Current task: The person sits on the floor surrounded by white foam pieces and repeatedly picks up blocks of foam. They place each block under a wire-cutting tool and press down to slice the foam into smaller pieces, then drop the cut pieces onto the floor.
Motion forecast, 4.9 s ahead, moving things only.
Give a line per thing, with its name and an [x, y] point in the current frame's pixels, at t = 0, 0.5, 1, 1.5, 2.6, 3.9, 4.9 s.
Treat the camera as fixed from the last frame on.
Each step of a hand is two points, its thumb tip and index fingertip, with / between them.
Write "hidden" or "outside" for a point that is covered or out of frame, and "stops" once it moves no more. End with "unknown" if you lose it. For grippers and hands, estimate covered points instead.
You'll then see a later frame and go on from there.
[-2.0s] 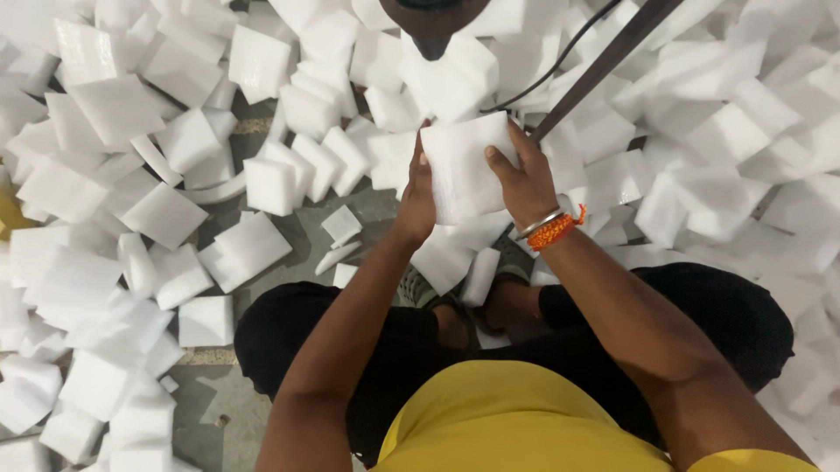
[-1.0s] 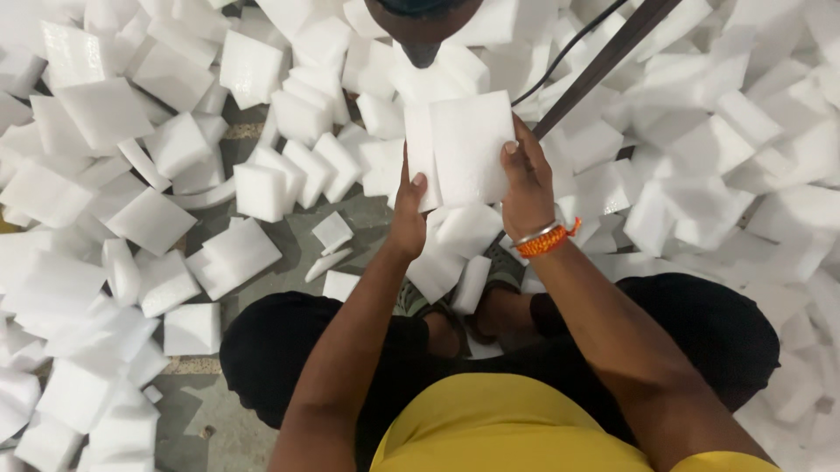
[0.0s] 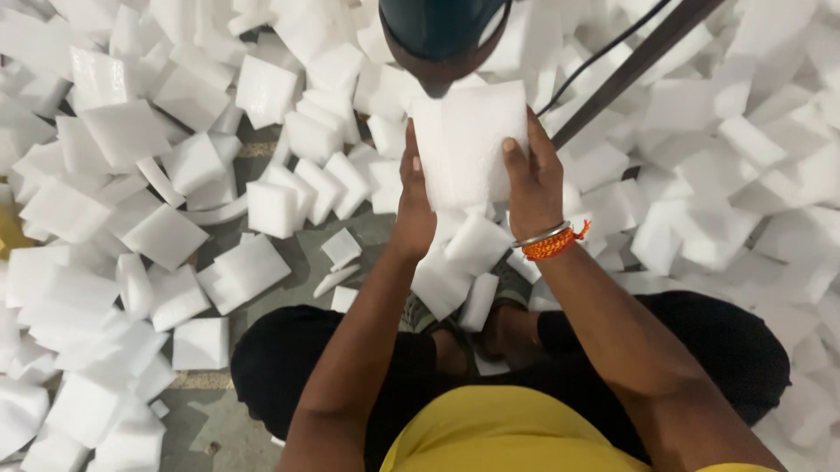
white foam corner assembly: [470, 144] [469, 199] [455, 195] [428, 125] [455, 161] hidden hidden
left hand: [415, 161]/[413, 123] [425, 217]/[413, 178] [431, 241]/[416, 186] [359, 141]/[424, 142] [420, 183]/[411, 151] [228, 255]/[212, 237] [415, 237]/[395, 216]
right hand: [507, 144]/[515, 105] [500, 197]/[506, 157] [560, 175]/[515, 167] [487, 144]/[496, 103] [495, 194]/[511, 186] [516, 196]/[513, 178] [555, 233]/[560, 204]

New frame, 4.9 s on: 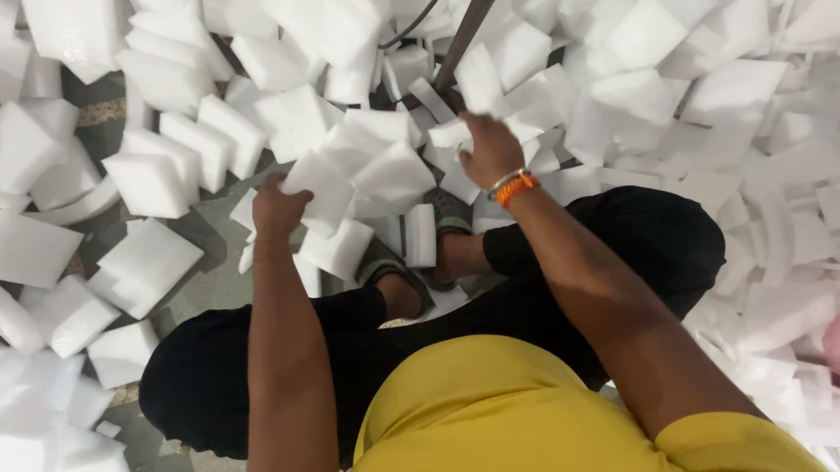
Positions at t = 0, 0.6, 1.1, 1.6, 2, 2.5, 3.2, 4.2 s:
white foam slab: [319, 191] [350, 180] [318, 109] [333, 148] [330, 153] [297, 118] [253, 22] [331, 140]
white L-shaped foam piece: [480, 81] [454, 111] [447, 97] [397, 135] [393, 136] [355, 89] outside [386, 108]
left hand: [313, 195]/[285, 175] [343, 190]/[315, 170] [311, 143]/[275, 119] [343, 169]/[310, 120] [356, 167]/[308, 105] [287, 118]/[286, 80] outside [331, 163]/[285, 89]
right hand: [460, 155]/[459, 122] [464, 134]/[485, 113] [471, 111]/[483, 44] [438, 135]/[441, 73] [421, 139]/[430, 71] [383, 65]/[367, 38] outside [405, 75]/[397, 50]

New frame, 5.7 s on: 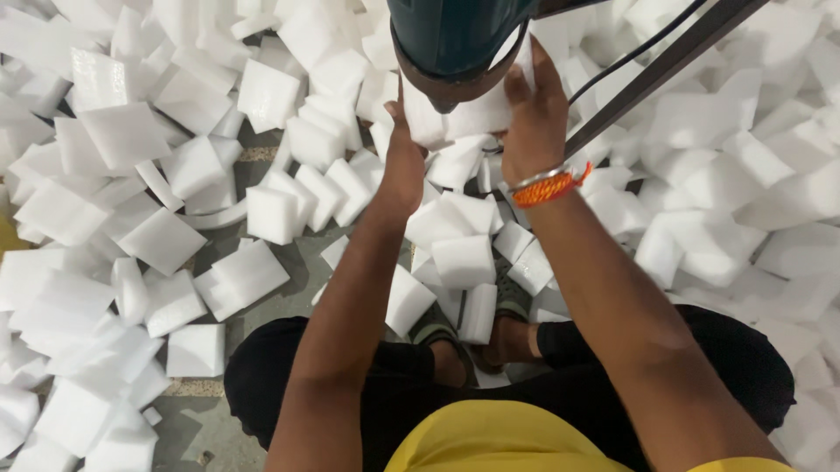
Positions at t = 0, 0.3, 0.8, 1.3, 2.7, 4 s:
white foam slab: [423, 121] [433, 144] [439, 191] [443, 230] [438, 163] outside
white L-shaped foam piece: [483, 113] [491, 128] [489, 179] [498, 206] [485, 142] outside
left hand: [394, 99]/[413, 77] [416, 153]/[407, 119] [432, 204]/[418, 168] [449, 240]/[414, 180] [422, 146]/[426, 118] outside
right hand: [514, 68]/[522, 34] [507, 127]/[522, 87] [503, 187]/[515, 153] [539, 192]/[521, 178] [495, 124]/[519, 74] [444, 219]/[439, 199]

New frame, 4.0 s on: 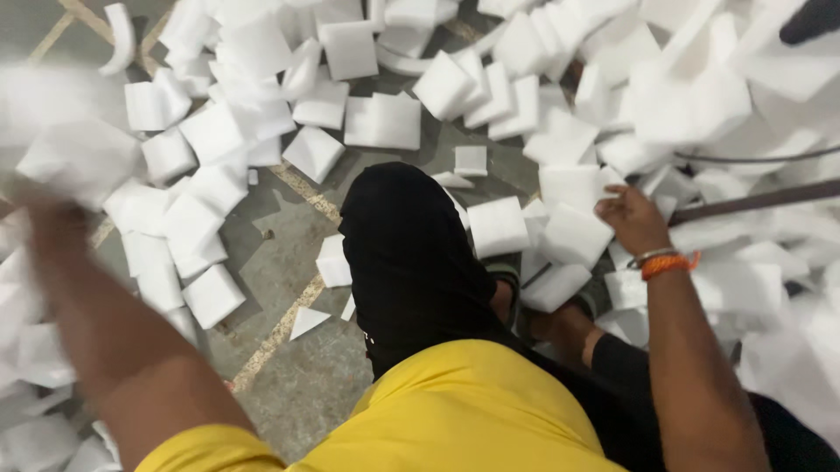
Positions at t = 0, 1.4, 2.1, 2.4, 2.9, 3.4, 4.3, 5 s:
white foam slab: [497, 227] [510, 271] [621, 196] [586, 172] [593, 191] [611, 220] [629, 201] [649, 154]
white L-shaped foam piece: hidden hidden hidden hidden [693, 241] [670, 233] [678, 226] [698, 185]
left hand: [169, 187]/[169, 208] [525, 267]/[529, 225] [594, 158]/[599, 149] [570, 146]/[589, 145] [571, 142]/[596, 156] [600, 186]/[586, 178] [627, 223]/[620, 169] [633, 149]/[637, 144]
right hand: [599, 208]/[605, 190] [706, 296]/[710, 275] [696, 269]/[694, 252] [708, 271]/[711, 262] [735, 250]/[743, 236] [702, 234]/[720, 221] [696, 236]/[740, 210] [741, 185]/[740, 166]

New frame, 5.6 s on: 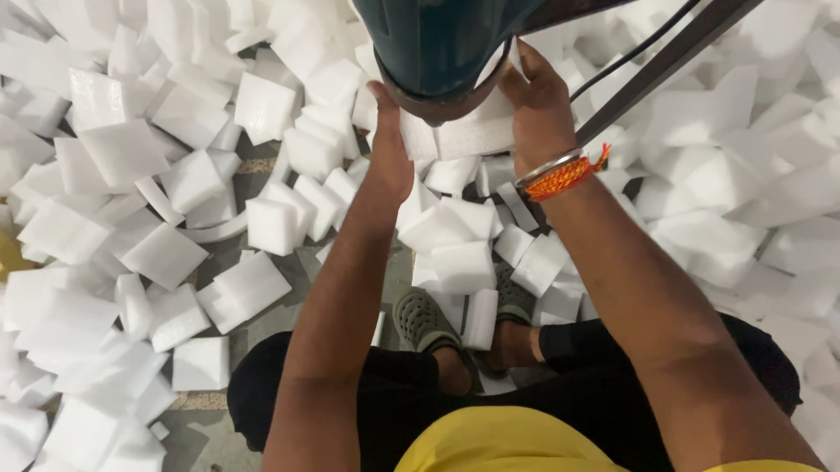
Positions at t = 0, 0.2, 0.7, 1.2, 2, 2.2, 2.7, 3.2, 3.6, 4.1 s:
white foam slab: [419, 136] [420, 147] [428, 208] [453, 234] [419, 180] [419, 141] [424, 144] [443, 213] [418, 202] [393, 149]
white L-shaped foam piece: [475, 131] [473, 135] [477, 193] [500, 224] [469, 171] [473, 130] [478, 130] [490, 199] [467, 187] [454, 120]
left hand: [384, 96]/[411, 69] [387, 118]/[417, 102] [415, 191]/[408, 151] [471, 287]/[418, 200] [410, 183]/[407, 150] [402, 142]/[394, 101] [395, 127]/[396, 93] [444, 230]/[417, 184] [404, 209]/[419, 189] [344, 125]/[416, 126]
right hand: [500, 72]/[498, 40] [495, 103]/[502, 65] [487, 188]/[498, 145] [526, 185]/[505, 182] [496, 170]/[505, 134] [506, 117]/[518, 75] [501, 115]/[523, 68] [510, 196]/[513, 166] [529, 194]/[520, 156] [472, 154]/[485, 92]

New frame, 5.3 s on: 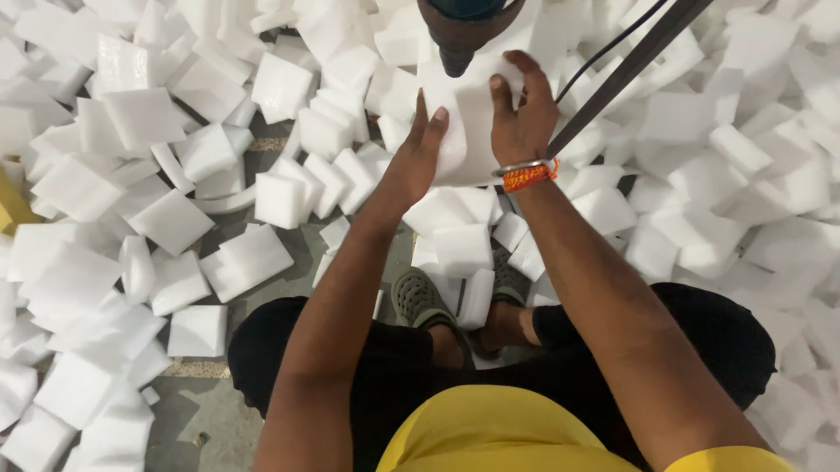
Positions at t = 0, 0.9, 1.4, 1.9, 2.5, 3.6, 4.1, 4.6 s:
white foam slab: [462, 248] [462, 248] [462, 248] [460, 263] [455, 253] [464, 226] stops
white L-shaped foam piece: hidden hidden hidden hidden hidden [560, 189] [498, 168] [528, 212]
left hand: [442, 113]/[419, 92] [4, 465]/outside [262, 239]/[258, 217] [447, 282]/[446, 237] [445, 262]/[426, 235] [502, 243]/[478, 184] [469, 196]/[455, 177] [511, 255]/[537, 236]
right hand: [496, 79]/[509, 55] [455, 212]/[460, 199] [476, 238]/[489, 200] [472, 269]/[472, 244] [697, 154]/[739, 128] [588, 184]/[597, 160] [528, 214]/[546, 167] [558, 181]/[540, 183]

